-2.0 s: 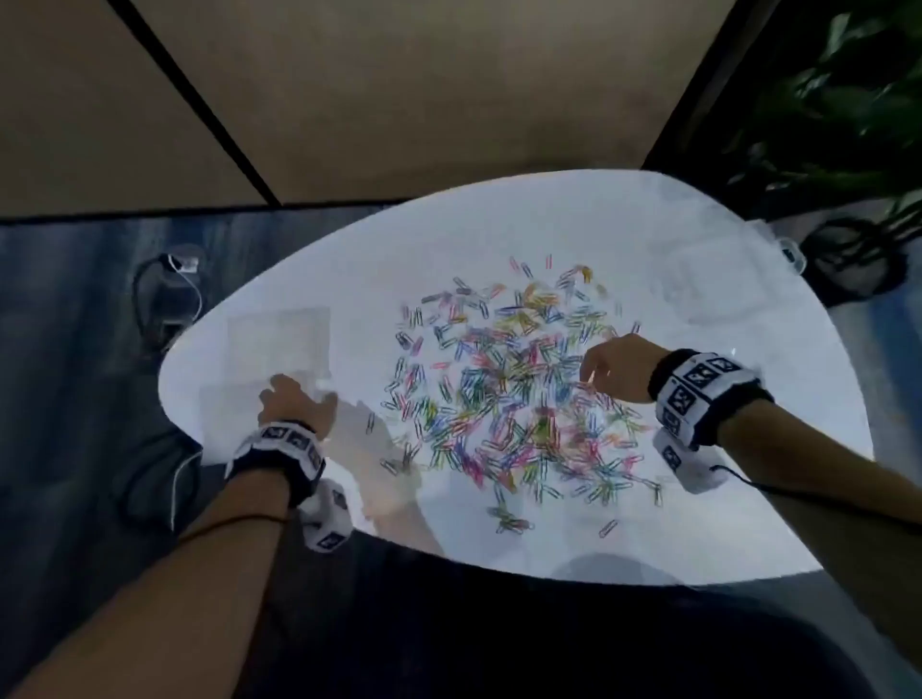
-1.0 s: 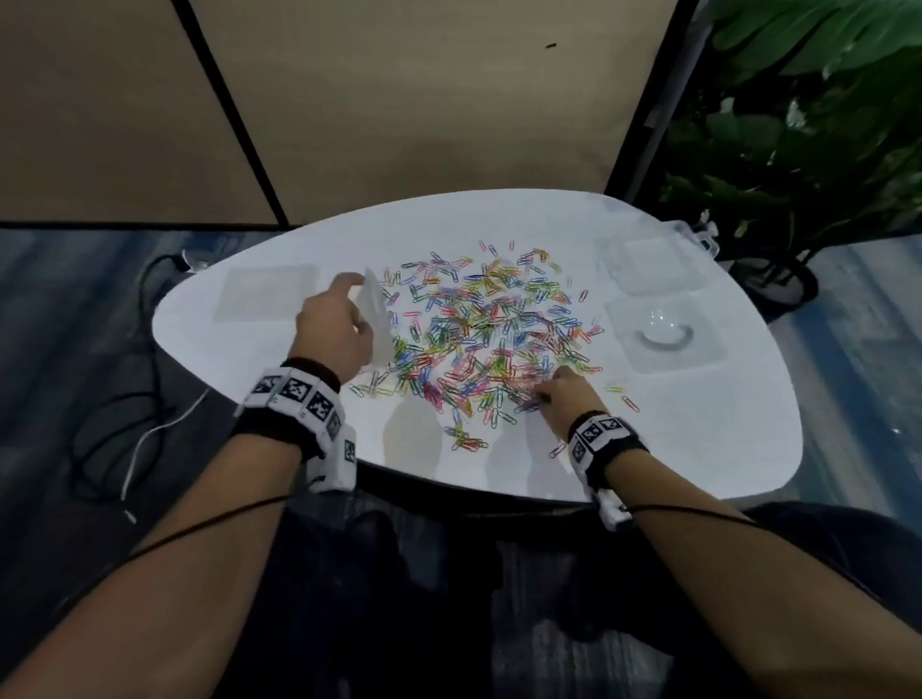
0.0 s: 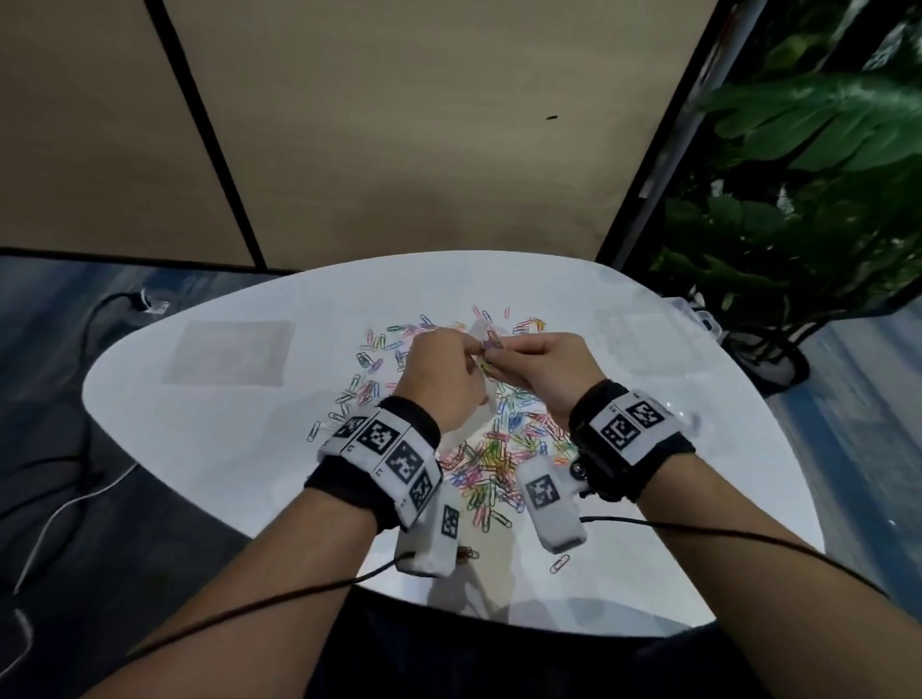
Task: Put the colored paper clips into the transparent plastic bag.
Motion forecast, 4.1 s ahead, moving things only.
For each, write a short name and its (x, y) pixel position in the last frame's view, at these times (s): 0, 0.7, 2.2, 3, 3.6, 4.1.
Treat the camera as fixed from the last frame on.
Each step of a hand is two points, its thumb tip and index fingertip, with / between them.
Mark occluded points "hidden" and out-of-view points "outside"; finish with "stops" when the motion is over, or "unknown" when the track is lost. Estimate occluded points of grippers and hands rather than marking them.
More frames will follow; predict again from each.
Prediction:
transparent plastic bag: (475, 411) (512, 393) (503, 406) (503, 410) (495, 407) (490, 408)
colored paper clips: (493, 418) (522, 434) (520, 432) (517, 431) (513, 417) (510, 418)
left hand: (468, 361)/(489, 358) (486, 367)/(496, 354) (480, 378)/(494, 376) (480, 382)/(494, 378) (471, 381)/(486, 380) (468, 377)/(483, 368)
right hand: (492, 359)/(491, 354) (555, 374)/(538, 363) (539, 376)/(533, 374) (555, 381)/(551, 380) (515, 494)/(535, 442) (536, 449)/(536, 445)

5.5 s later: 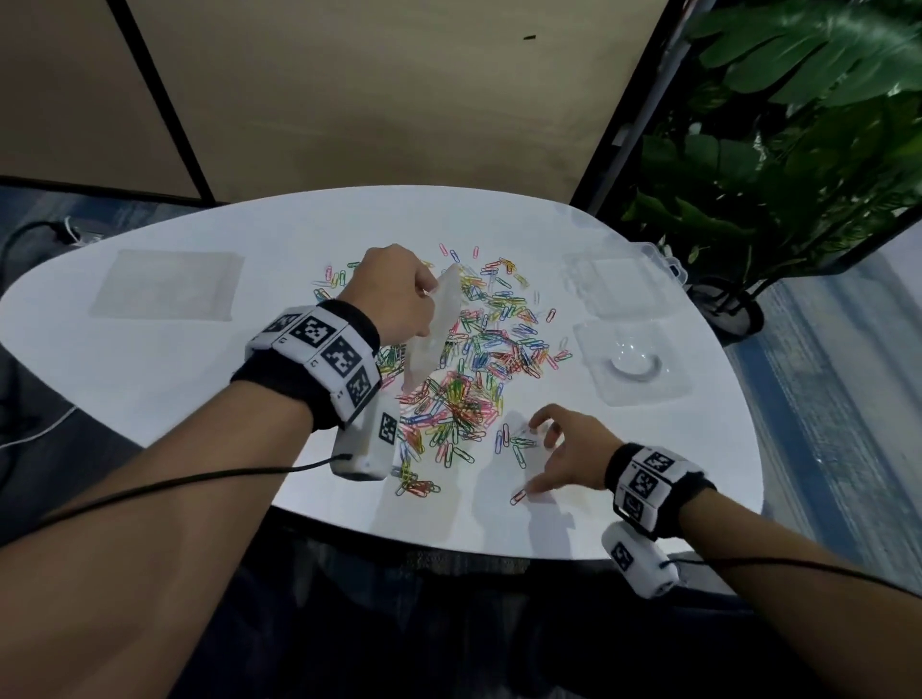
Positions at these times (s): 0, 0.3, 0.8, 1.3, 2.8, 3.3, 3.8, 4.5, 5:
transparent plastic bag: (435, 326) (435, 334) (429, 331) (436, 336) (423, 338) (420, 339) (422, 342) (414, 364) (420, 336)
colored paper clips: (468, 360) (470, 363) (467, 356) (465, 360) (468, 356) (465, 349) (461, 354) (449, 369) (462, 354)
left hand: (416, 295)/(430, 286) (410, 300)/(429, 293) (408, 297)/(426, 288) (416, 301)/(436, 295) (402, 302)/(424, 296) (396, 302)/(422, 298) (402, 307)/(426, 301) (418, 308)/(438, 298) (401, 305)/(423, 298)
right hand: (526, 495)/(534, 435) (497, 473)/(513, 423) (473, 417)/(469, 409) (488, 334)/(485, 335) (474, 467)/(494, 385) (447, 426)/(437, 390) (486, 382)/(487, 379) (429, 332)/(427, 318) (511, 447)/(513, 381)

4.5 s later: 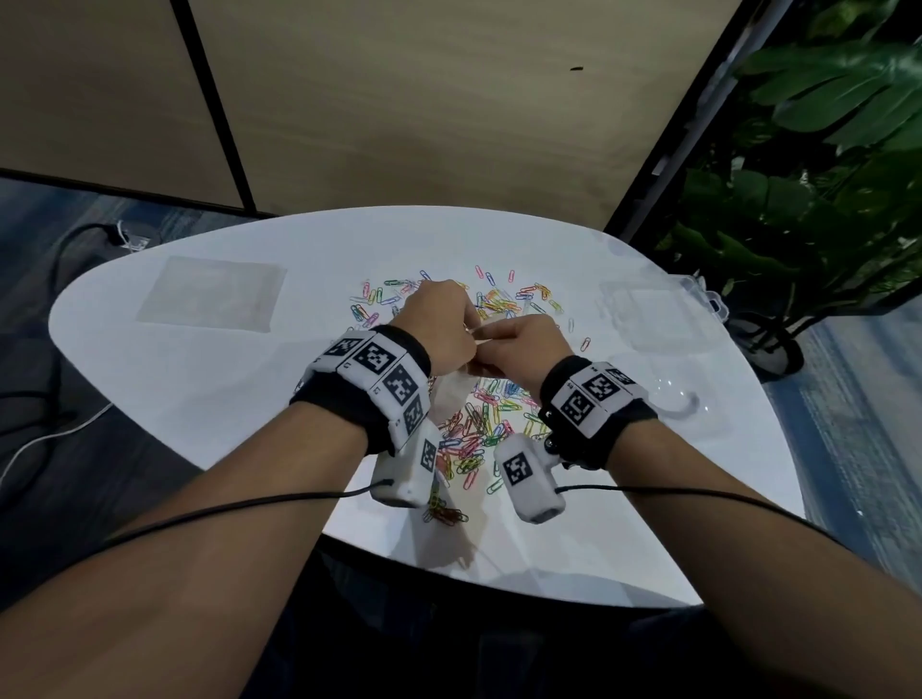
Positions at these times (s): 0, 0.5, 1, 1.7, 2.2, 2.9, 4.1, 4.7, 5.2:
transparent plastic bag: (452, 389) (460, 361) (459, 361) (455, 364) (451, 391) (453, 364) (454, 386) (448, 380) (428, 355)
colored paper clips: (487, 396) (501, 382) (499, 378) (498, 373) (497, 391) (498, 372) (494, 384) (479, 395) (474, 385)
left hand: (461, 333)/(480, 324) (444, 329)/(465, 323) (438, 333)/(460, 326) (431, 325)/(456, 321) (460, 335)/(476, 339) (435, 324)/(456, 319) (450, 329)/(471, 324) (452, 313)/(470, 307) (404, 307)/(423, 297)
right hand: (469, 357)/(468, 343) (543, 479)/(547, 410) (474, 469)/(491, 401) (501, 387)/(507, 392) (479, 346)/(478, 345) (538, 410)/(541, 383) (476, 331)/(478, 322) (481, 338)/(466, 337) (476, 340)/(470, 330)

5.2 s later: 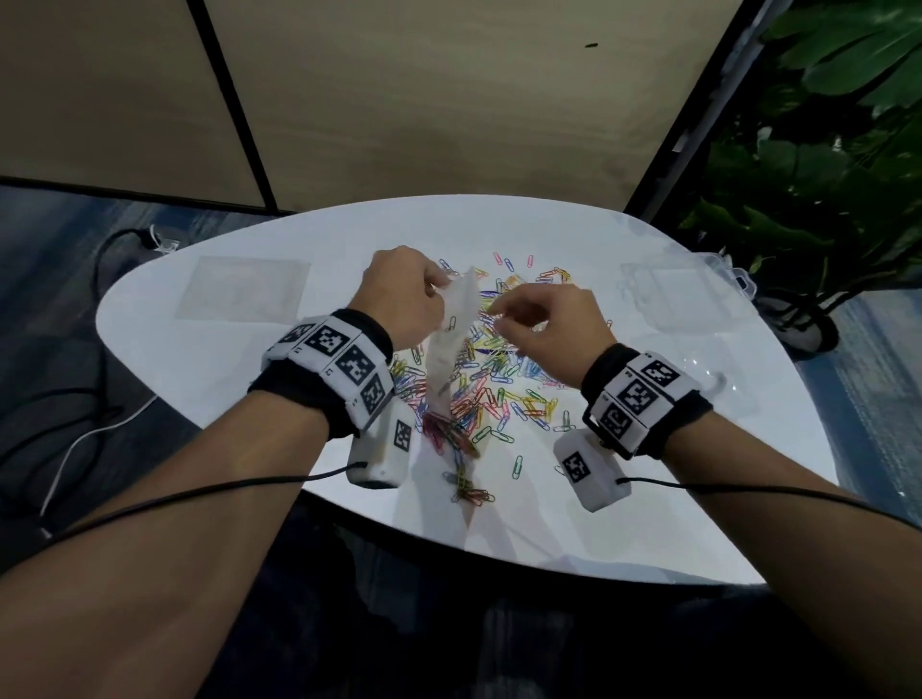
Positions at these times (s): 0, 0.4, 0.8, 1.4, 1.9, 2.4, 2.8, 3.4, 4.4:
transparent plastic bag: (451, 340) (329, 360) (325, 372) (355, 364) (344, 393) (344, 363) (352, 366) (366, 361) (380, 389)
colored paper clips: (497, 368) (478, 354) (471, 346) (441, 356) (477, 324) (471, 349) (482, 340) (467, 341) (478, 328)
left hand: (426, 293)/(444, 283) (303, 313)/(333, 305) (290, 334)/(321, 331) (337, 330)/(360, 330) (341, 333)/(365, 340) (312, 327)/(340, 336) (336, 325)/(358, 323) (354, 326)/(377, 325) (383, 336)/(404, 345)
right hand: (498, 323)/(492, 314) (449, 489)/(457, 441) (446, 432)/(440, 438) (414, 314)/(415, 309) (363, 343)/(363, 346) (406, 504)/(386, 466) (492, 441)/(461, 403) (481, 353)/(483, 350) (406, 358)/(394, 355)

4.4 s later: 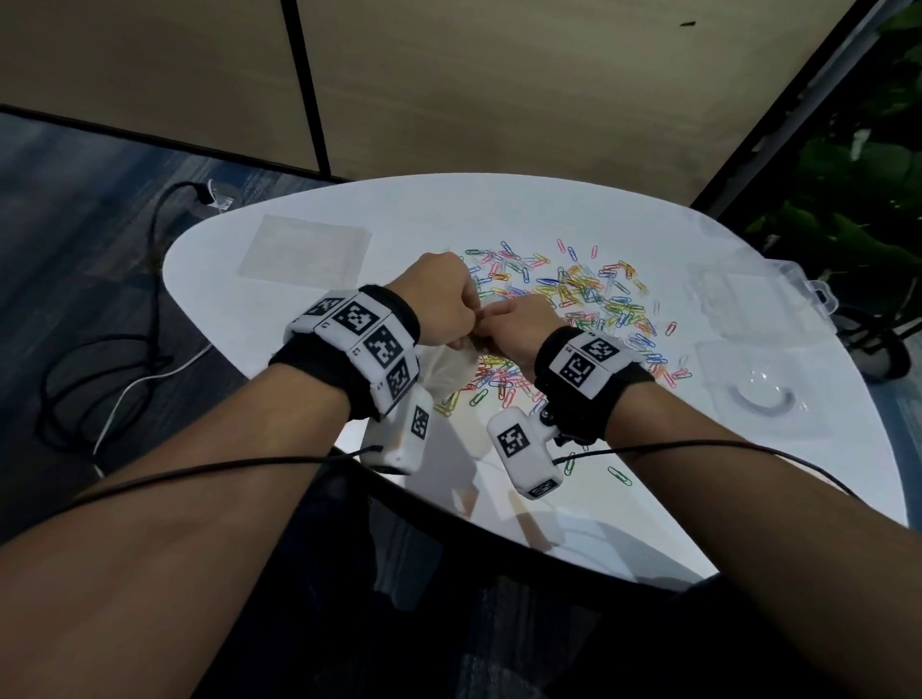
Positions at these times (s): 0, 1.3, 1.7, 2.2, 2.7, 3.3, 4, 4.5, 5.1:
transparent plastic bag: (448, 369) (456, 349) (455, 347) (464, 345) (451, 344) (443, 340) (444, 341) (433, 359) (420, 354)
colored paper clips: (555, 317) (559, 332) (558, 324) (547, 327) (545, 321) (549, 324) (530, 324) (550, 313) (548, 310)
left hand: (457, 315)/(476, 326) (448, 310)/(469, 319) (443, 307)/(467, 318) (454, 308)/(479, 316) (440, 304)/(462, 316) (426, 306)/(446, 317) (430, 306)/(453, 311) (447, 313)/(459, 319) (413, 295)/(438, 301)
right hand: (473, 340)/(464, 336) (546, 434)/(577, 397) (558, 389)/(552, 391) (520, 313)/(509, 311) (499, 345)/(504, 329) (488, 395)/(491, 349) (513, 319)/(514, 315) (461, 318)/(461, 310) (448, 323)/(424, 329)

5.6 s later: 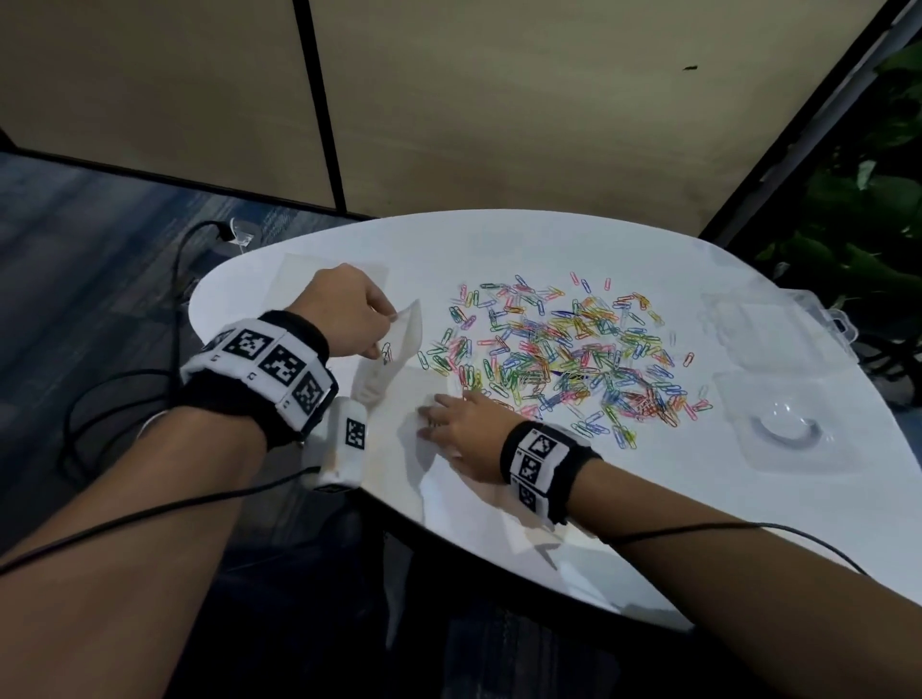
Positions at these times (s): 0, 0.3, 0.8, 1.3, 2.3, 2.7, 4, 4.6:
transparent plastic bag: (390, 353) (398, 356) (413, 366) (409, 386) (424, 365) (430, 371) (437, 368) (448, 366)
colored paper clips: (566, 353) (563, 351) (563, 351) (572, 348) (565, 350) (544, 360) (571, 353) (572, 345)
left hand: (367, 320)/(393, 320) (381, 324)/(405, 325) (403, 332)/(425, 330) (409, 333)/(436, 337) (412, 331)/(434, 337) (417, 335)/(440, 342) (419, 341)/(441, 340) (433, 335)/(457, 341)
right hand: (447, 448)/(421, 430) (479, 427)/(479, 427) (490, 335)/(488, 328) (445, 363)/(433, 353) (524, 411)/(517, 416) (517, 339)/(516, 328) (515, 467)/(489, 439) (555, 403)/(547, 402)

